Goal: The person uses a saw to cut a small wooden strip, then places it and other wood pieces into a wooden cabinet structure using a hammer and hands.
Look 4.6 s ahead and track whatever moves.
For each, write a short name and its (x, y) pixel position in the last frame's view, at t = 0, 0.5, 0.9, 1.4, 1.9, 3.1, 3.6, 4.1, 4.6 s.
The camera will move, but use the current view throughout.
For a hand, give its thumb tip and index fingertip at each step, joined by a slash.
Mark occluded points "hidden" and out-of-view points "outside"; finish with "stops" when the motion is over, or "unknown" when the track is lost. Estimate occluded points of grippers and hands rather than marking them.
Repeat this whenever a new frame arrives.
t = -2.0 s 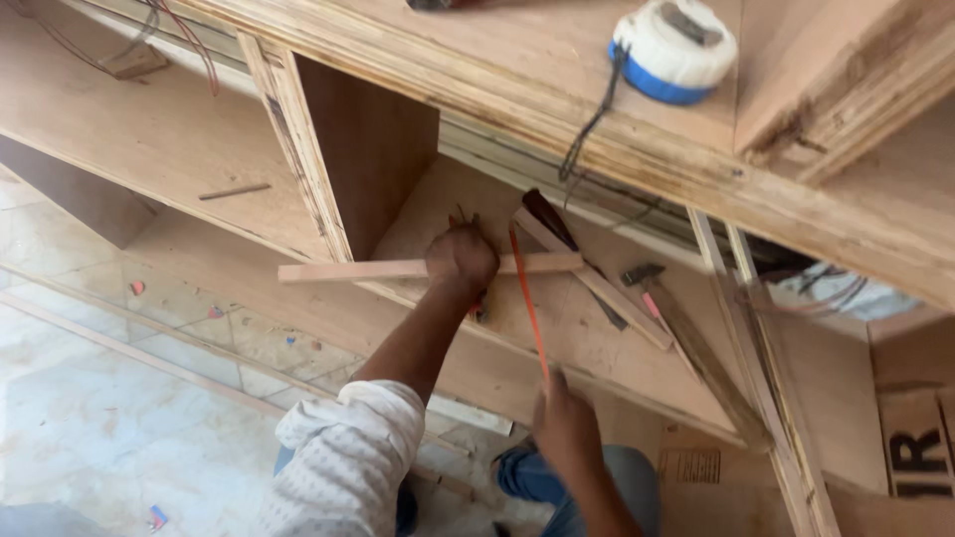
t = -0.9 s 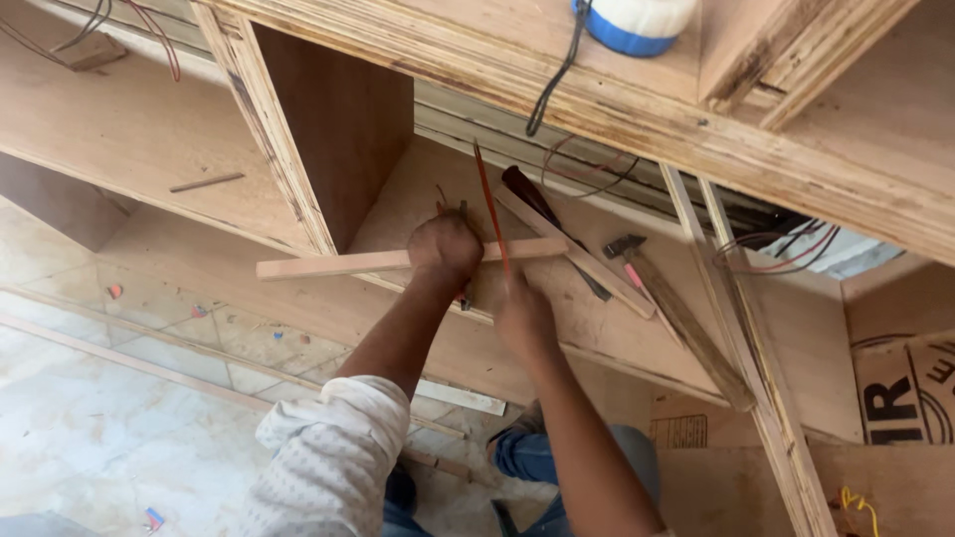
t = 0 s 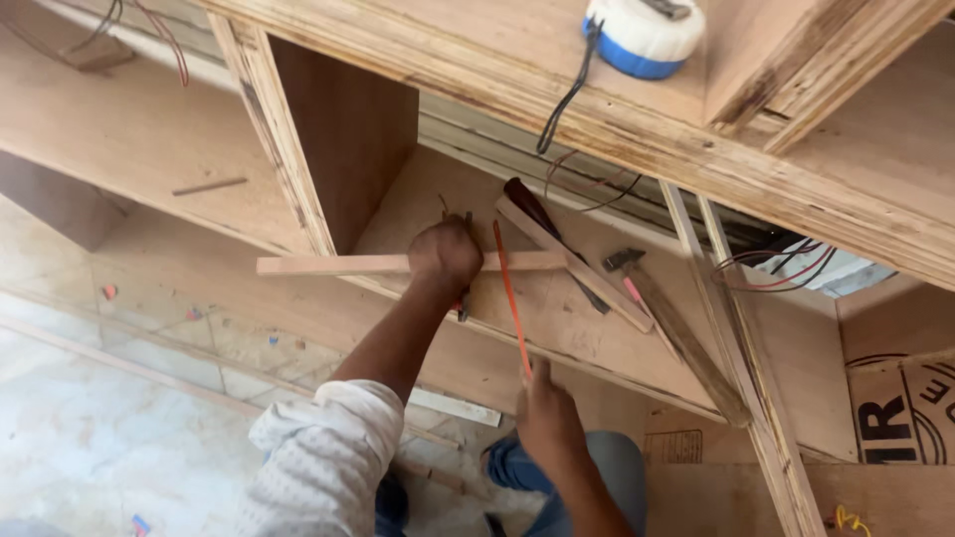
orange hacksaw blade: (513, 306) (515, 312) (514, 295) (508, 280) (500, 242) (567, 419) (690, 494) (680, 484) (555, 450)
left hand: (465, 228)/(460, 229) (463, 228)/(457, 225) (462, 228)/(455, 223) (465, 230)/(456, 229) (463, 231)/(455, 227) (467, 223)/(455, 220) (460, 219)/(460, 219) (475, 224)/(456, 226) (485, 224)/(463, 234)
right hand: (522, 379)/(534, 352) (523, 386)/(534, 363) (522, 377)/(529, 349) (516, 357)/(527, 324) (510, 331)/(520, 300) (611, 513)/(612, 483) (732, 474)/(747, 461) (679, 464)/(660, 461) (572, 438)/(552, 439)

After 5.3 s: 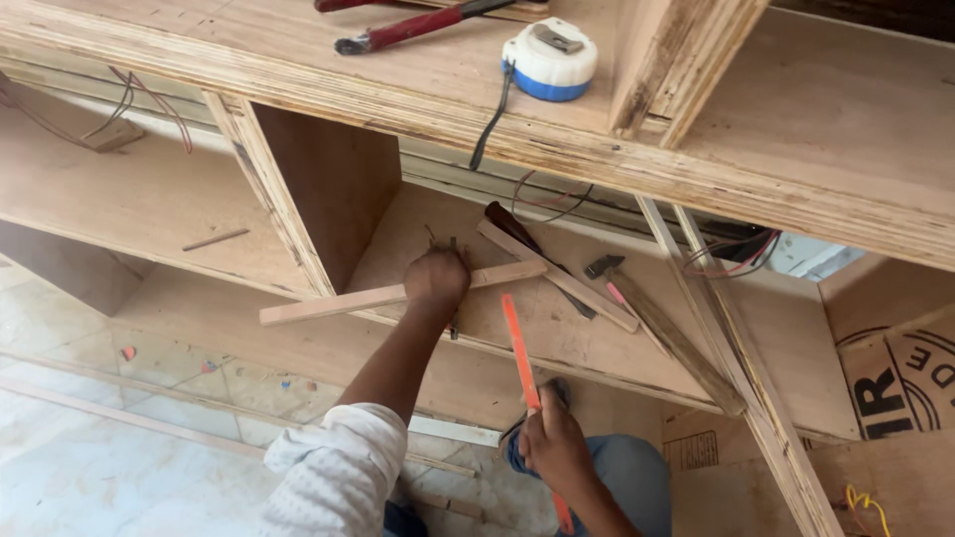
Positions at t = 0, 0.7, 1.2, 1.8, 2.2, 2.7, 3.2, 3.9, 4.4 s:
orange hacksaw blade: (534, 406) (502, 316) (507, 337) (515, 368) (540, 374) (512, 320) (507, 322) (497, 305) (496, 296)
right hand: (532, 405)/(527, 391) (500, 328)/(505, 315) (506, 354)/(515, 337) (510, 377)/(518, 357) (540, 385)/(538, 347) (522, 365)/(516, 343) (530, 391)/(534, 366) (515, 375)/(516, 353) (509, 364)/(516, 347)

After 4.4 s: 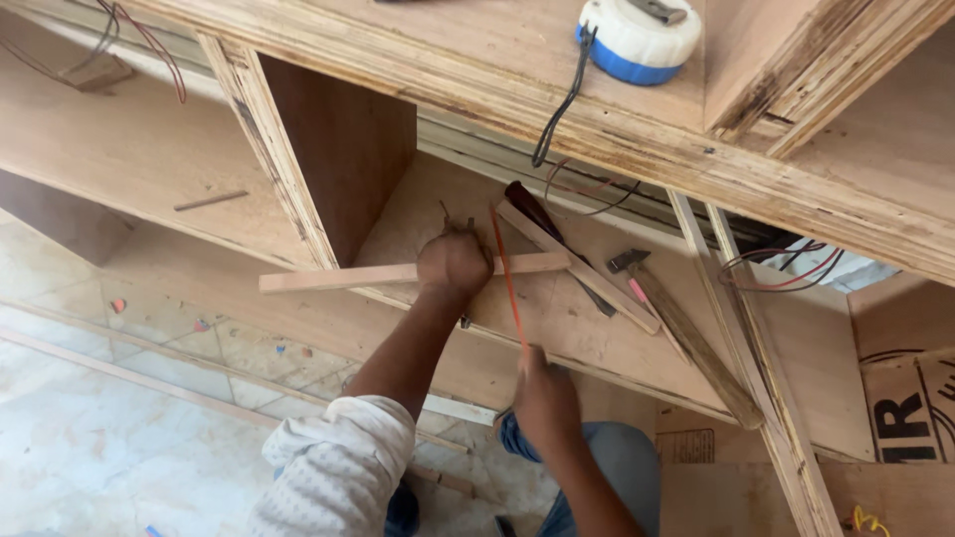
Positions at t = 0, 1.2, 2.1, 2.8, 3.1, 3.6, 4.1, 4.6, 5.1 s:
orange hacksaw blade: (512, 291) (516, 324) (508, 261) (515, 307) (503, 225) (498, 221) (497, 218) (502, 223) (501, 249)
right hand: (521, 365)/(529, 347) (528, 391)/(531, 372) (516, 345)/(523, 318) (525, 387)/(529, 367) (512, 324)/(522, 294) (513, 315)/(519, 285) (514, 319)/(520, 293) (514, 321)/(523, 296) (518, 331)/(526, 307)

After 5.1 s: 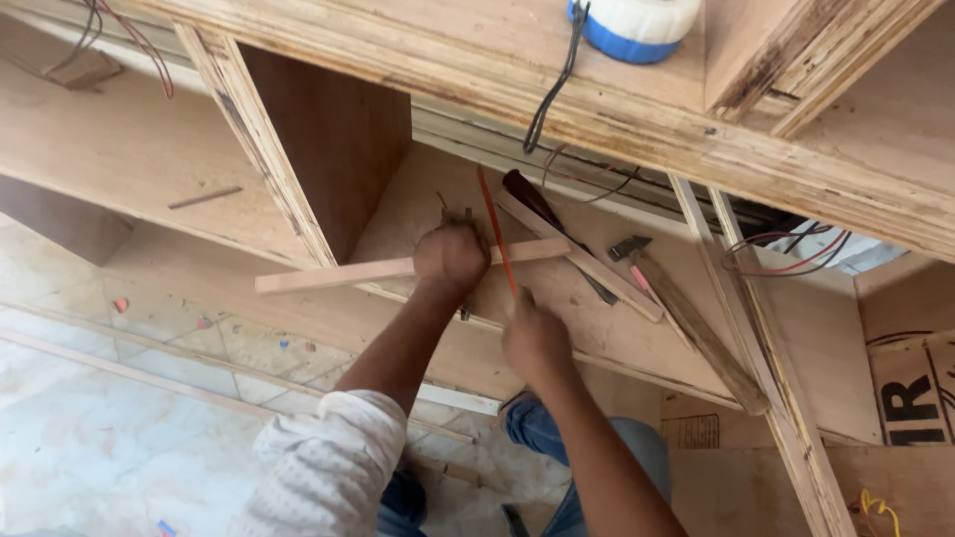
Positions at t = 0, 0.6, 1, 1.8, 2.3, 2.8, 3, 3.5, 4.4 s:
orange hacksaw blade: (498, 242) (494, 219) (516, 298) (490, 209) (495, 217) (495, 222) (499, 242) (493, 203) (507, 266)
right hand: (518, 324)/(525, 299) (510, 299)/(514, 282) (536, 375)/(539, 360) (513, 300)/(515, 277) (510, 303)/(516, 286) (515, 319)/(523, 285) (519, 334)/(523, 298) (515, 307)/(519, 277) (524, 345)/(530, 323)

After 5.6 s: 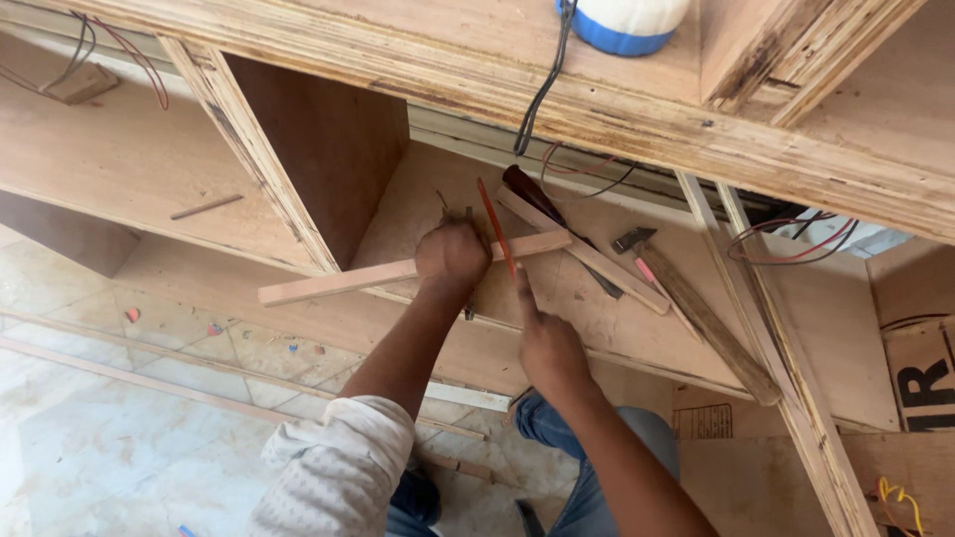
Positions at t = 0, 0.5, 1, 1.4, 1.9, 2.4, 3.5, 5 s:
orange hacksaw blade: (504, 246) (517, 289) (516, 287) (499, 224) (492, 205) (490, 208) (488, 209) (500, 236)
right hand: (534, 334)/(528, 265) (542, 361)/(534, 289) (546, 380)/(539, 307) (526, 318)/(519, 255) (520, 304)/(515, 239) (519, 297)/(508, 234) (520, 300)/(510, 235) (528, 329)/(521, 264)

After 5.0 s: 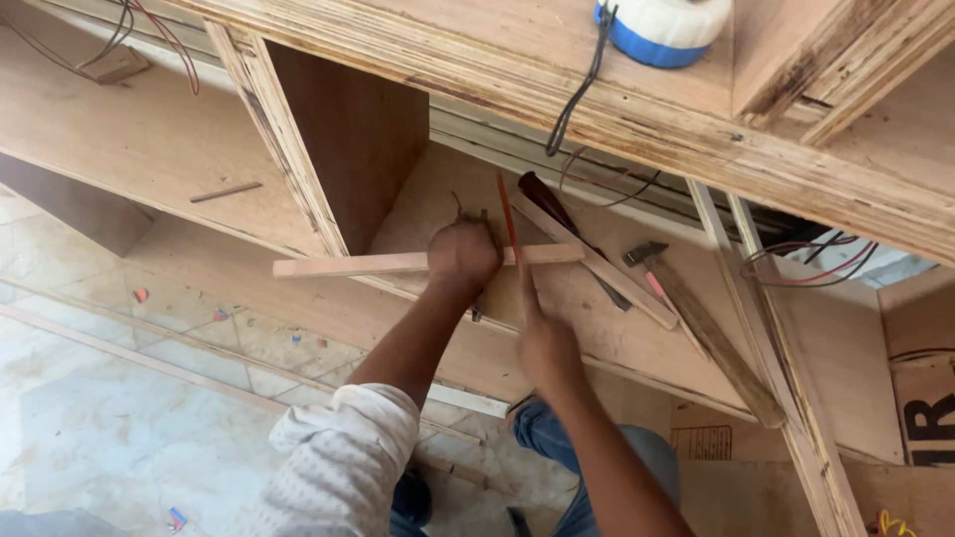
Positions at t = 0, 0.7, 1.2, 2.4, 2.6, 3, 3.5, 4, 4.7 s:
orange hacksaw blade: (513, 240) (508, 214) (506, 210) (500, 232) (495, 201) (504, 262) (522, 316) (528, 315) (517, 275)
long thin wooden strip: (428, 261) (424, 263) (427, 266) (397, 257) (399, 254) (394, 253) (407, 267) (424, 263) (424, 267)
left hand: (491, 235)/(480, 237) (490, 233)/(481, 234) (490, 233)/(480, 231) (477, 223)/(463, 225) (476, 219)/(462, 225) (476, 217)/(459, 225) (479, 239)/(471, 240) stops
right hand: (535, 334)/(532, 270) (528, 313)/(525, 248) (528, 297)/(521, 236) (518, 327)/(524, 306) (511, 291)/(516, 273) (526, 358)/(533, 322) (537, 395)/(546, 362) (541, 396)/(546, 374) (534, 357)/(540, 331)

